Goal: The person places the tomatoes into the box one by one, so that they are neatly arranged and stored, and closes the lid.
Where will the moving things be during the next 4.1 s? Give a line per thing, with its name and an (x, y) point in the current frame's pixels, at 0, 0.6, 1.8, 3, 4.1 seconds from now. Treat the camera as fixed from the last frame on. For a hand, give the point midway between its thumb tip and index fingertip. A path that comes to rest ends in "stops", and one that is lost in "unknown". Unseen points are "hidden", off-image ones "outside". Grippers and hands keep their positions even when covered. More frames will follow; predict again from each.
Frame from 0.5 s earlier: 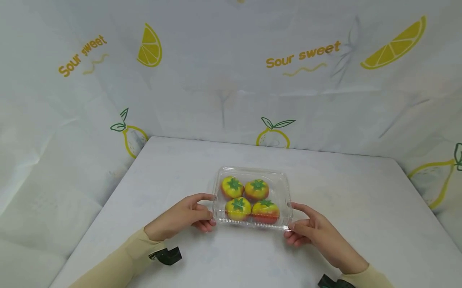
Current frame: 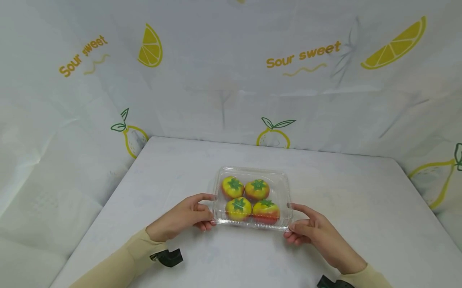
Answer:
right hand: (295, 215) (295, 216) (315, 206) (294, 215) (298, 213)

